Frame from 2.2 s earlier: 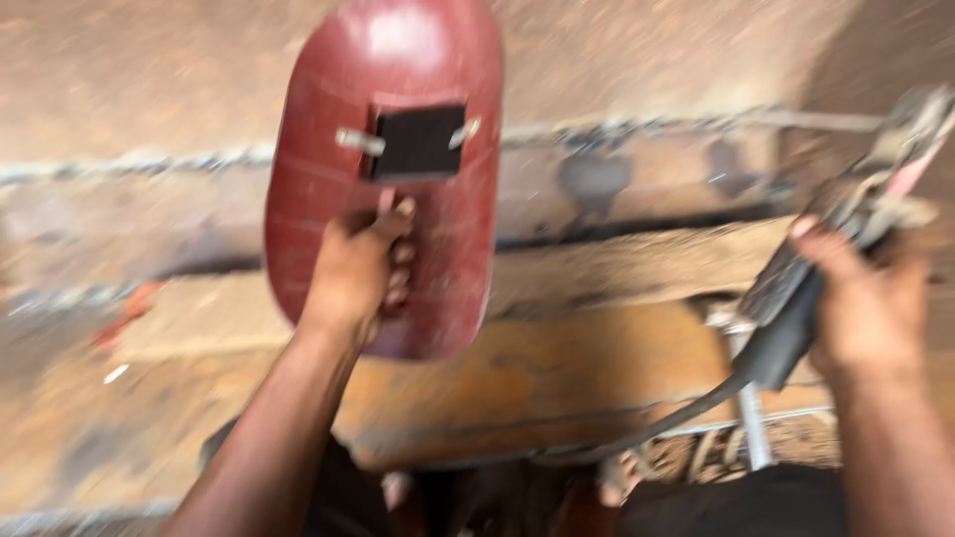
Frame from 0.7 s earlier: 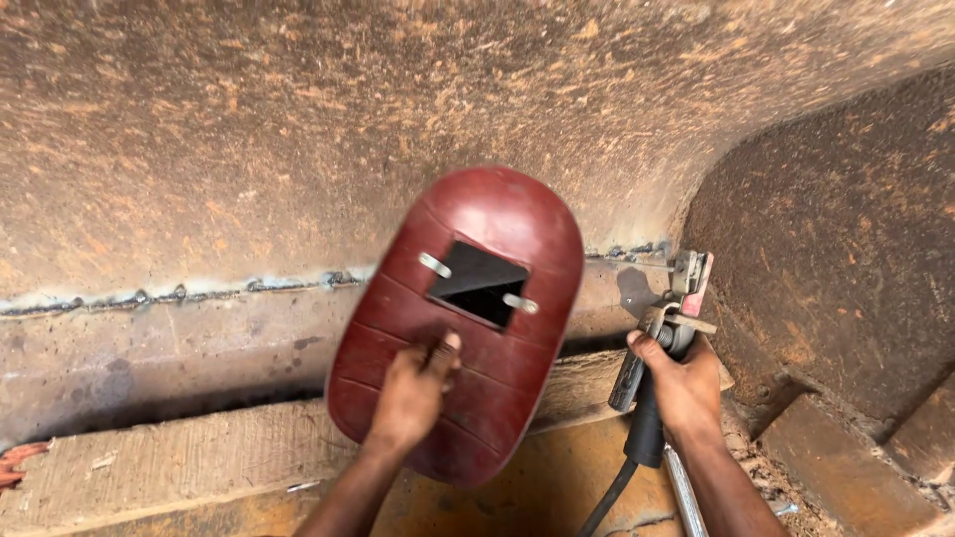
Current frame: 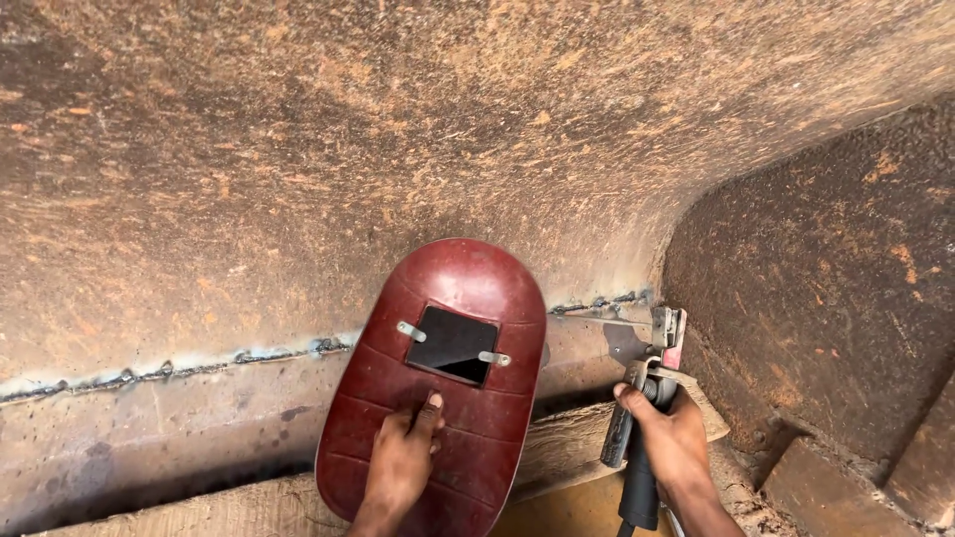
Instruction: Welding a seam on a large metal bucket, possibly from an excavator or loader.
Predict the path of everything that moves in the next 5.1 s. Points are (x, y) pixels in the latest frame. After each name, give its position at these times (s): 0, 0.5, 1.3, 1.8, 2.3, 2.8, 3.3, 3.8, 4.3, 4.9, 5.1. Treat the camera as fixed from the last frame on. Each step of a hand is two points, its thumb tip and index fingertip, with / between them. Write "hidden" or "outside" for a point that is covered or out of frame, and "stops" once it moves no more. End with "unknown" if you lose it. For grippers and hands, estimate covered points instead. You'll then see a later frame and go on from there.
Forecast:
red handheld welding shield: (433, 391) (415, 391) (365, 363) (357, 358) (455, 381) (471, 390) (476, 385) (479, 387) (479, 385) (427, 359) (379, 347)
electrode holder with welding rod: (651, 406) (665, 415) (669, 400) (662, 399) (663, 399) (665, 399) (662, 394) (662, 393) (664, 394) (677, 389) (679, 394)
left hand: (437, 399)/(441, 432) (417, 395)/(423, 431) (372, 373)/(389, 408) (360, 368)/(375, 395) (451, 393)/(454, 423) (468, 399)/(464, 429) (471, 397)/(470, 423) (474, 399)/(472, 419) (474, 399)/(471, 431) (435, 385)/(438, 419) (386, 364)/(399, 398)
right hand: (620, 391)/(642, 394) (655, 379)/(656, 402) (644, 389)/(665, 383) (632, 393)/(656, 389) (632, 391)/(655, 388) (635, 391)/(658, 390) (631, 388)/(656, 390) (631, 388)/(655, 384) (633, 388)/(657, 383) (649, 384)/(669, 377) (652, 386)/(670, 381)

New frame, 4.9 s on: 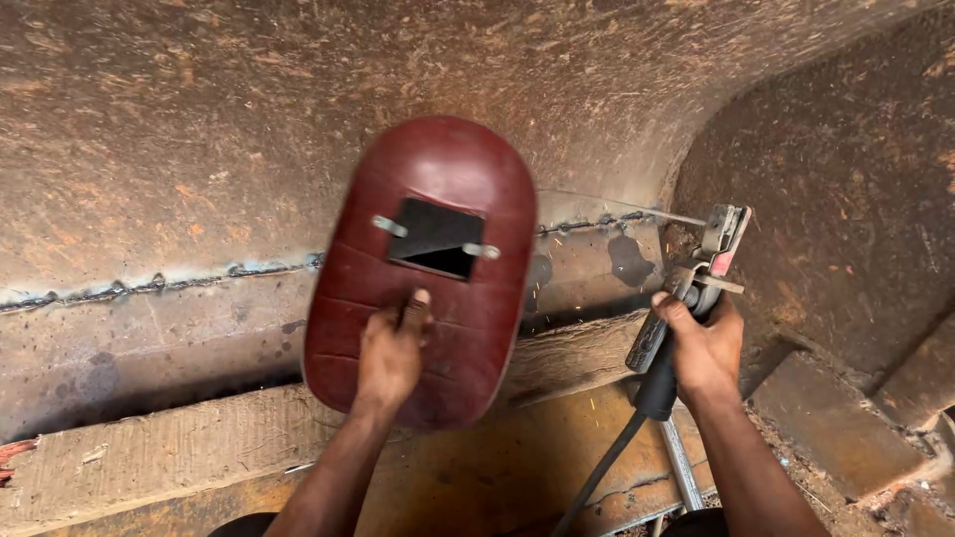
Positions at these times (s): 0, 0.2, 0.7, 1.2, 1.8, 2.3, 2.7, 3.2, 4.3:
red handheld welding shield: (421, 273) (367, 258) (375, 255) (388, 252) (494, 302) (493, 300) (495, 301) (495, 301) (378, 256)
electrode holder with welding rod: (688, 304) (690, 309) (687, 314) (662, 305) (663, 307) (665, 306) (664, 307) (660, 304) (674, 304)
left hand: (429, 299)/(434, 335) (375, 277)/(391, 312) (380, 272)/(396, 305) (387, 277)/(403, 308) (484, 315)/(484, 338) (486, 313)/(484, 342) (488, 314)/(486, 344) (488, 315)/(485, 342) (381, 275)/(399, 306)
right hand: (659, 299)/(679, 292) (662, 301)/(680, 297) (658, 305)/(677, 295) (626, 300)/(654, 301) (629, 303)/(657, 295) (629, 302)/(654, 295) (629, 302)/(653, 296) (626, 302)/(652, 296) (642, 298)/(669, 291)

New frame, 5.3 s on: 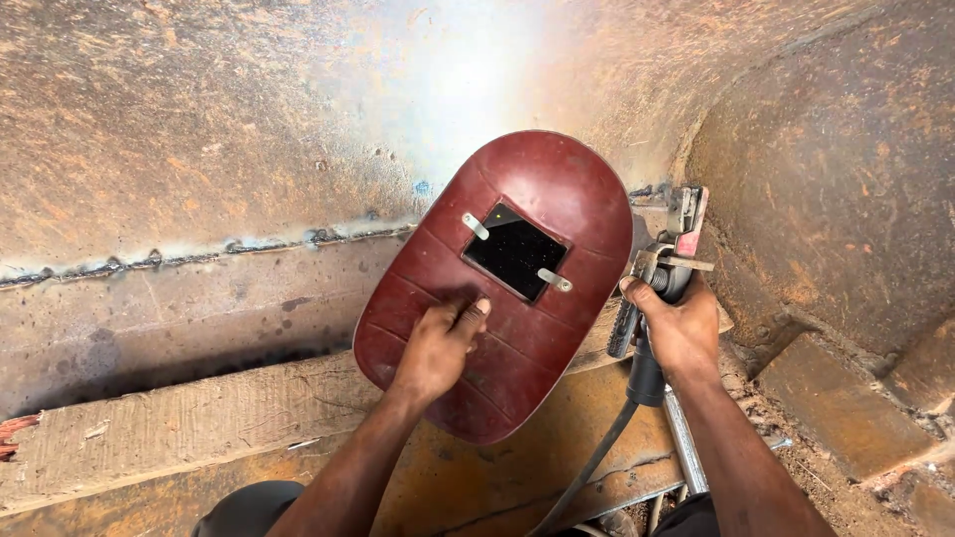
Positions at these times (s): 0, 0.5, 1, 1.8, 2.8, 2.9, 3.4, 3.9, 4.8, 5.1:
red handheld welding shield: (492, 286) (491, 282) (491, 283) (447, 257) (449, 253) (469, 266) (492, 282) (490, 278) (453, 247) (433, 236)
electrode holder with welding rod: (662, 286) (664, 285) (664, 286) (677, 278) (660, 281) (661, 280) (664, 281) (663, 280) (815, 301) (844, 304)
left hand: (484, 304)/(485, 328) (483, 298)/(481, 329) (482, 299)/(483, 323) (449, 287)/(455, 313) (441, 280)/(443, 311) (460, 290)/(463, 316) (485, 298)/(484, 324) (483, 295)/(482, 319) (462, 263)/(466, 300) (440, 258)/(449, 298)
right hand: (629, 284)/(655, 277) (628, 284)/(650, 278) (626, 283)/(654, 278) (640, 275)/(671, 267) (623, 279)/(653, 273) (621, 280)/(651, 276) (627, 280)/(655, 270) (625, 279)/(652, 277) (777, 287)/(803, 283) (803, 286)/(821, 280)

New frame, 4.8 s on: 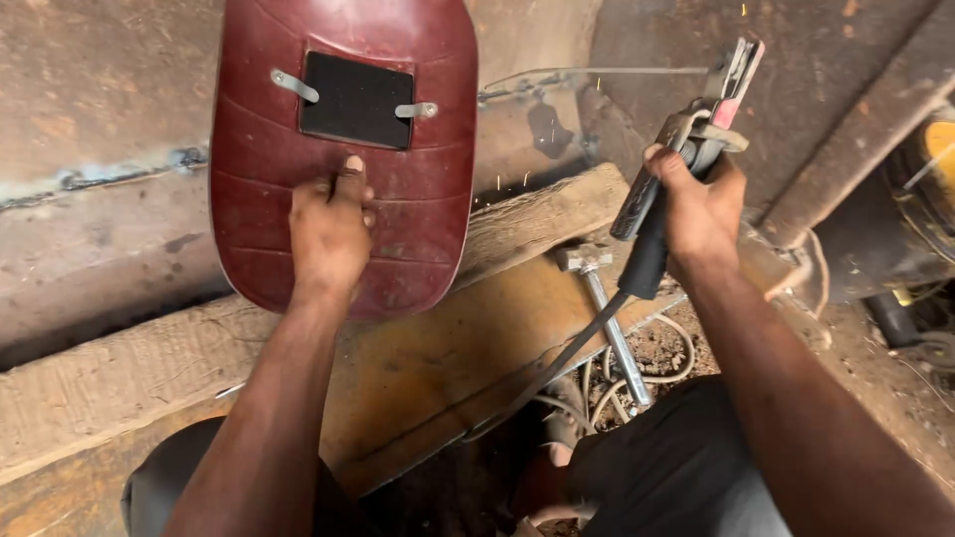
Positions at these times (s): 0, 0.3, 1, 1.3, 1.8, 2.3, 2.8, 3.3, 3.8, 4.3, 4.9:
red handheld welding shield: (345, 142) (319, 128) (273, 113) (276, 109) (357, 148) (431, 183) (433, 182) (430, 178) (431, 181) (433, 180) (416, 172)
electrode holder with welding rod: (688, 164) (709, 159) (587, 189) (577, 184) (566, 186) (570, 185) (570, 187) (567, 185) (567, 187) (568, 185) (560, 188)
left hand: (358, 160)/(369, 202) (331, 154)/(349, 198) (284, 146)/(307, 183) (283, 144)/(309, 184) (354, 178)/(362, 210) (419, 205)/(419, 240) (421, 199)/(418, 238) (417, 199)/(416, 238) (420, 201)/(418, 239) (420, 201)/(419, 241) (409, 197)/(413, 227)
right hand: (657, 154)/(678, 150) (677, 146)/(692, 143) (553, 187)/(579, 180) (540, 182)/(569, 175) (531, 178)/(561, 181) (538, 177)/(562, 185) (539, 180)/(561, 186) (534, 179)/(559, 187) (534, 180)/(557, 189) stops

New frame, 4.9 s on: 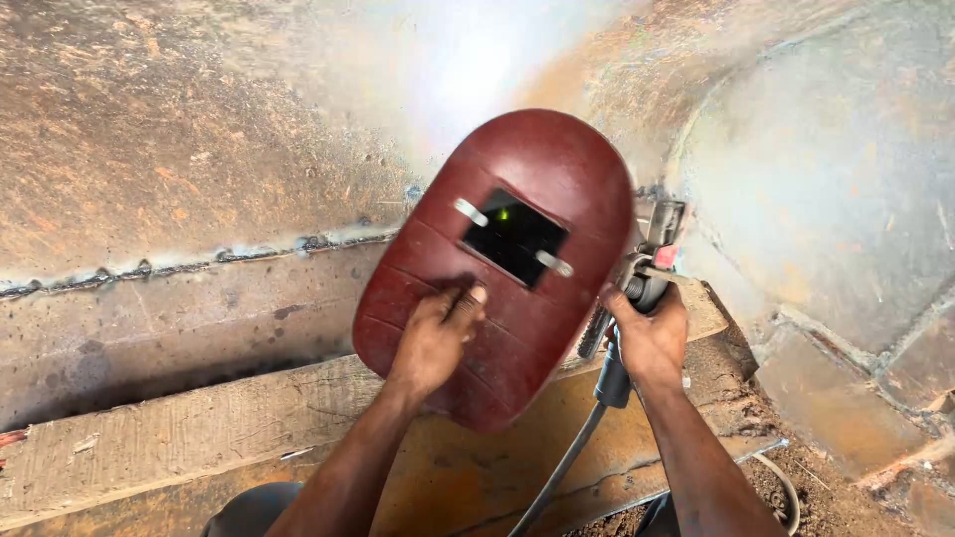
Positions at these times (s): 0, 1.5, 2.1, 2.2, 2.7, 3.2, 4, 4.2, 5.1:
red handheld welding shield: (494, 268) (503, 268) (507, 269) (508, 268) (458, 233) (386, 193) (506, 265) stops
left hand: (484, 292)/(486, 318) (482, 292)/(491, 301) (492, 291)/(488, 323) (492, 291)/(488, 325) (457, 273)/(465, 286) (388, 242)/(407, 276) (491, 293)/(485, 319) stops
right hand: (606, 290)/(632, 287) (613, 277)/(635, 289) (613, 276)/(635, 286) (611, 277)/(634, 286) (623, 275)/(647, 267) (617, 278)/(638, 281) (616, 273)/(637, 279) (611, 273)/(635, 281) (610, 274)/(630, 283)

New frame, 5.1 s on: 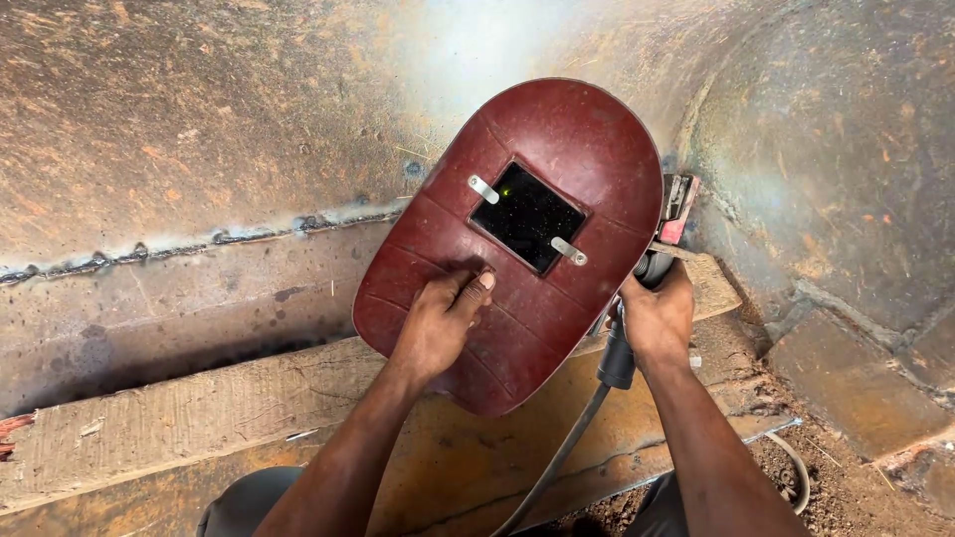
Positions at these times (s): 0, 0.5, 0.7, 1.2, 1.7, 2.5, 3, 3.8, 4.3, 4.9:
red handheld welding shield: (509, 246) (509, 246) (498, 239) (353, 180) (397, 185) (506, 252) (504, 250) (504, 248) (506, 249) (460, 245)
electrode holder with welding rod: (652, 268) (651, 269) (646, 269) (650, 272) (645, 274) (651, 270) (648, 269) (647, 269) (648, 269) (709, 299)
left hand: (490, 275)/(488, 304) (491, 276)/(489, 311) (485, 272)/(486, 296) (366, 229)/(389, 258) (392, 233)/(411, 266) (487, 277)/(477, 310) (486, 276)/(476, 306) (484, 273)/(476, 303) (487, 275)/(478, 311) (465, 255)/(459, 282)
right hand: (614, 260)/(635, 268) (612, 262)/(634, 270) (617, 266)/(640, 262) (618, 260)/(639, 267) (612, 264)/(631, 271) (615, 264)/(633, 270) (612, 265)/(630, 272) (609, 264)/(628, 270) (608, 263)/(629, 271) (693, 270)/(716, 260)

